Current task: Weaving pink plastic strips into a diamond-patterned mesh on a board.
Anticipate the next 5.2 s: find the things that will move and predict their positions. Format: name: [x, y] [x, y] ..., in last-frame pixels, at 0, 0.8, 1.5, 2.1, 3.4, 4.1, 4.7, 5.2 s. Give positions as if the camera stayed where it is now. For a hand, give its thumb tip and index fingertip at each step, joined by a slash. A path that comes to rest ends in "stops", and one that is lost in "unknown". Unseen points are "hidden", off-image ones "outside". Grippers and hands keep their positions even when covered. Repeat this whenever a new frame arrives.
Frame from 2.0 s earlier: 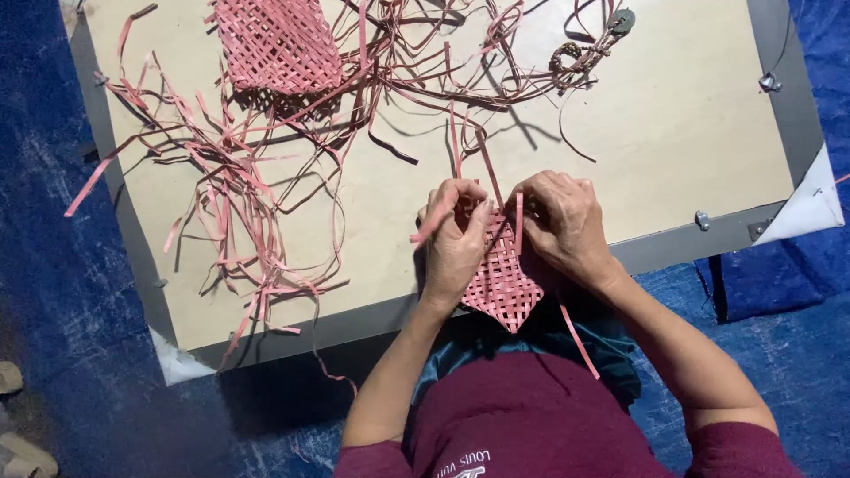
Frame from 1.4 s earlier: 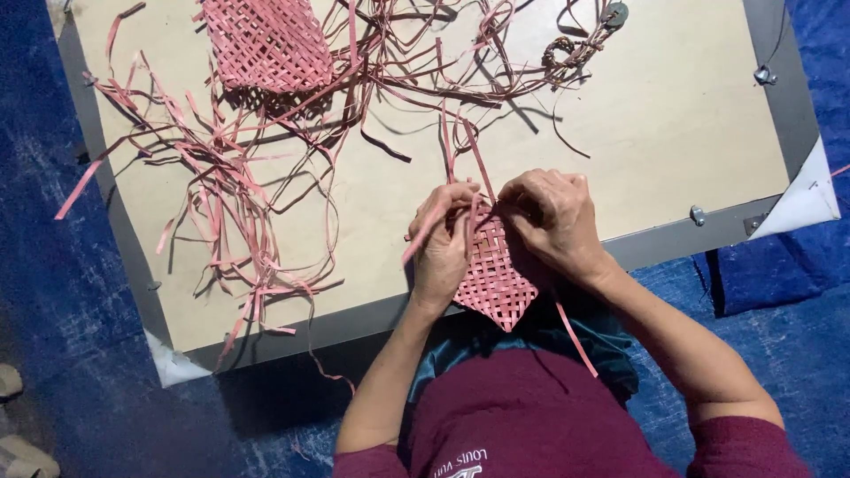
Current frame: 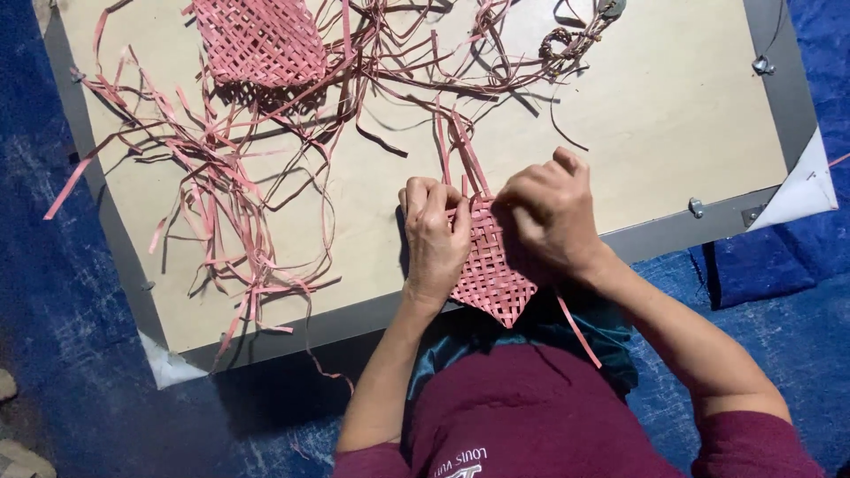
left hand: [461, 202]/[457, 208] [457, 208]/[458, 209] [456, 206]/[459, 208] [454, 206]/[410, 155] [470, 212]/[429, 150] [473, 216]/[448, 173] [453, 209]/[444, 208] [452, 212]/[444, 213]
right hand: [513, 197]/[502, 206] [494, 189]/[494, 181] [489, 191]/[481, 182] [473, 210]/[466, 199] [481, 191]/[477, 191] [495, 208]/[476, 208] [526, 211]/[499, 200] [500, 210]/[502, 220]

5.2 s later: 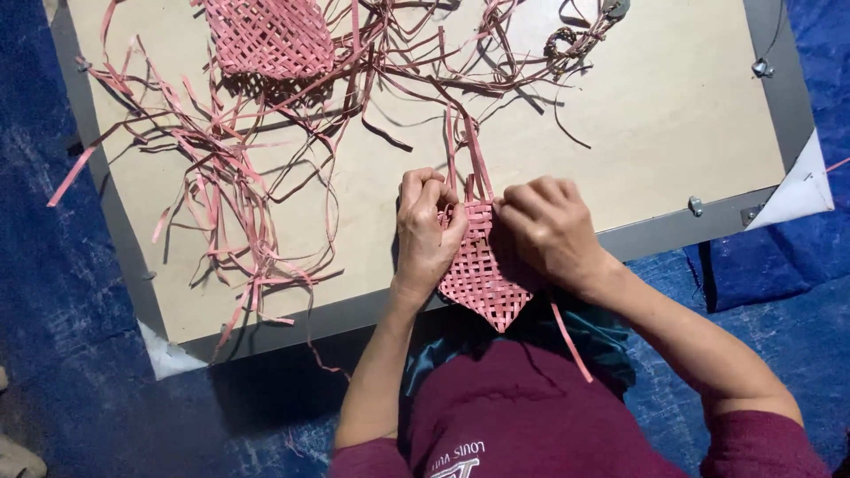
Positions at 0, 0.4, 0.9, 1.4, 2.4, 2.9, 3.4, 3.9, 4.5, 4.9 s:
left hand: [456, 206]/[449, 207] [455, 210]/[455, 200] [430, 176]/[433, 139] [454, 193]/[461, 187] [443, 236]/[452, 223] [438, 223]/[440, 209] [437, 219]/[435, 215] [439, 221]/[436, 216] [442, 212]/[441, 210] [449, 211]/[445, 208]
right hand: [503, 204]/[505, 214] [491, 216]/[464, 205] [470, 209]/[469, 199] [480, 199]/[475, 193] [465, 230]/[475, 223] [463, 231]/[471, 221] [464, 228]/[472, 218] [462, 233]/[464, 216] [464, 231]/[464, 206] [467, 226]/[467, 206]

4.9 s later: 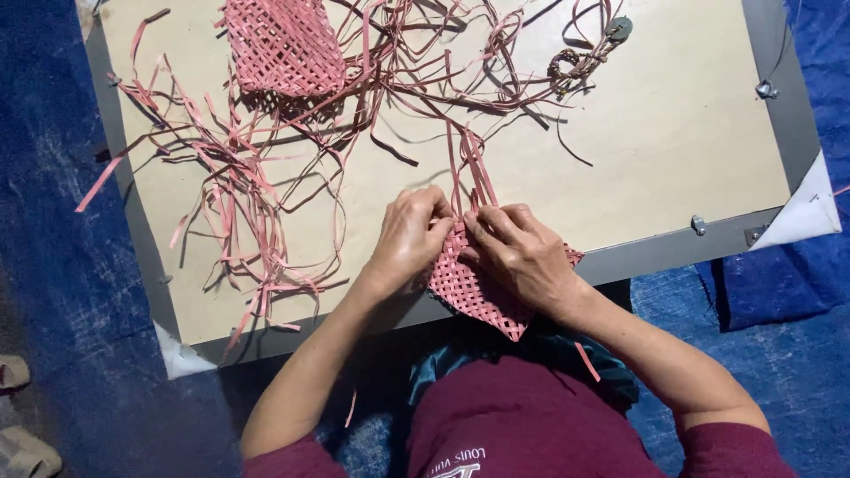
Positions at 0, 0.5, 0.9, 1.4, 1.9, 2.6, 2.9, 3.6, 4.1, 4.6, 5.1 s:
pink woven mesh with loose strip ends: [494, 272] [494, 275] [487, 248] [487, 238] [494, 239] [494, 239] [499, 237] [502, 237] [503, 237] [511, 238] [517, 236]
left hand: [451, 224]/[447, 221] [447, 230]/[442, 228] [432, 199]/[441, 195] [428, 195]/[438, 190] [436, 196]/[430, 174] [448, 199]/[440, 166] [447, 199]/[443, 185] [443, 207]/[436, 189] [419, 200]/[428, 201] [432, 206]/[434, 211] [454, 225]/[452, 215]
right hand: [466, 240]/[467, 220] [466, 241]/[464, 223] [463, 216]/[466, 188] [460, 200]/[462, 188] [446, 204]/[446, 187] [451, 187]/[458, 181] [451, 185]/[456, 182] [455, 188]/[454, 193] [454, 195]/[461, 189] stops

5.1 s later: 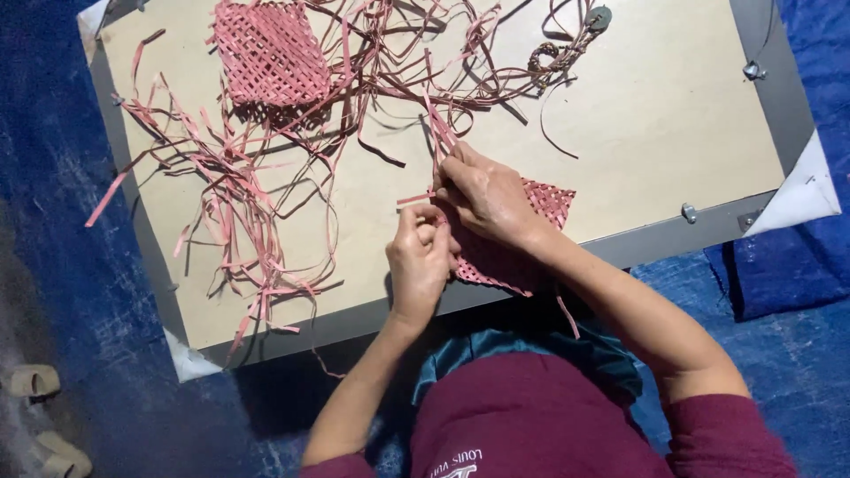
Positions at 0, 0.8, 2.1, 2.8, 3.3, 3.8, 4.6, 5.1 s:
left hand: [442, 226]/[439, 215] [437, 219]/[434, 199] [441, 217]/[447, 215] [441, 227]/[448, 219] [444, 238]/[445, 224] [434, 238]/[436, 233] [438, 243]/[438, 241] [441, 243]/[441, 226]
right hand: [439, 194]/[447, 186] [442, 193]/[448, 187] [443, 192]/[440, 193] [468, 177]/[447, 173] [465, 191]/[442, 202] [445, 208]/[443, 214] [448, 205]/[445, 211] [450, 202]/[447, 201]

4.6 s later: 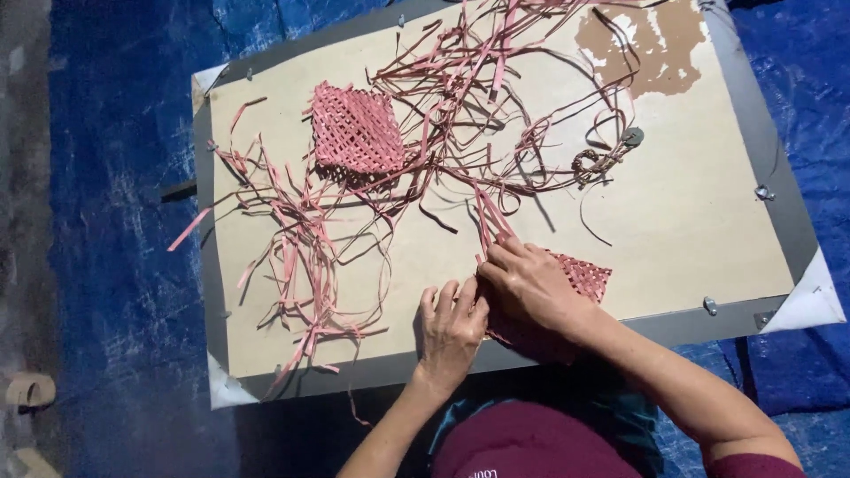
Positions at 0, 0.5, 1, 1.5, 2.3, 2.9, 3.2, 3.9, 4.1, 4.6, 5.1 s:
pink woven mesh with loose strip ends: [542, 300] [542, 305] [552, 281] [523, 280] [528, 300] [527, 310] [525, 310] [517, 309] [523, 316] [526, 325] [522, 324]
left hand: [480, 303]/[481, 302] [483, 304]/[486, 289] [518, 267]/[487, 220] [503, 256]/[488, 233] [514, 280]/[509, 241] [518, 290]/[523, 261] [512, 286]/[518, 257] [503, 286]/[507, 260] [505, 290]/[511, 264] [514, 298]/[522, 268] [509, 299]/[516, 266]
right hand: [493, 271]/[489, 275] [495, 269]/[492, 267] [537, 239]/[539, 226] [530, 240]/[537, 210] [546, 251]/[541, 251] [555, 262]/[546, 260] [555, 258]/[540, 253] [558, 244]/[551, 255] [562, 247]/[555, 253] [553, 258]/[550, 260] [553, 264]/[548, 266]

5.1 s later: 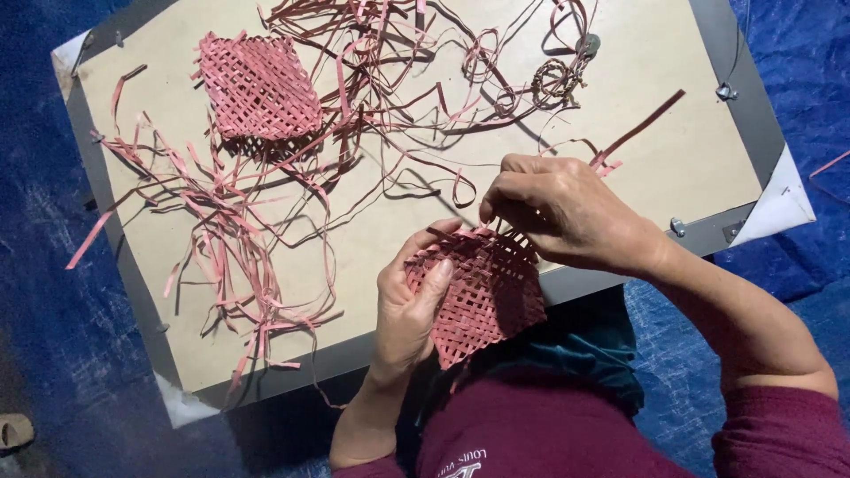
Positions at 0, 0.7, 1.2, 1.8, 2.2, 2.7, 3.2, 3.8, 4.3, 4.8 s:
pink woven mesh with loose strip ends: [475, 289] [487, 299] [485, 297] [485, 294] [484, 290] [487, 289] [494, 288] [498, 279] [505, 255] [517, 270]
left hand: [456, 265]/[458, 225] [460, 249]/[477, 246] [464, 262]/[472, 251] [463, 254]/[474, 252] [457, 256]/[464, 255] [456, 253]/[467, 253] [458, 252]/[463, 244] [446, 249]/[456, 236] [433, 241]/[438, 232] [444, 244]/[447, 236]
right hand: [502, 215]/[497, 217] [504, 220]/[496, 225] [499, 214]/[491, 223] [489, 223]/[493, 230] [490, 232]/[475, 238] [478, 234]/[467, 236] [513, 213]/[499, 212] [498, 207]/[468, 222] [525, 195]/[533, 230] [494, 215]/[514, 239]

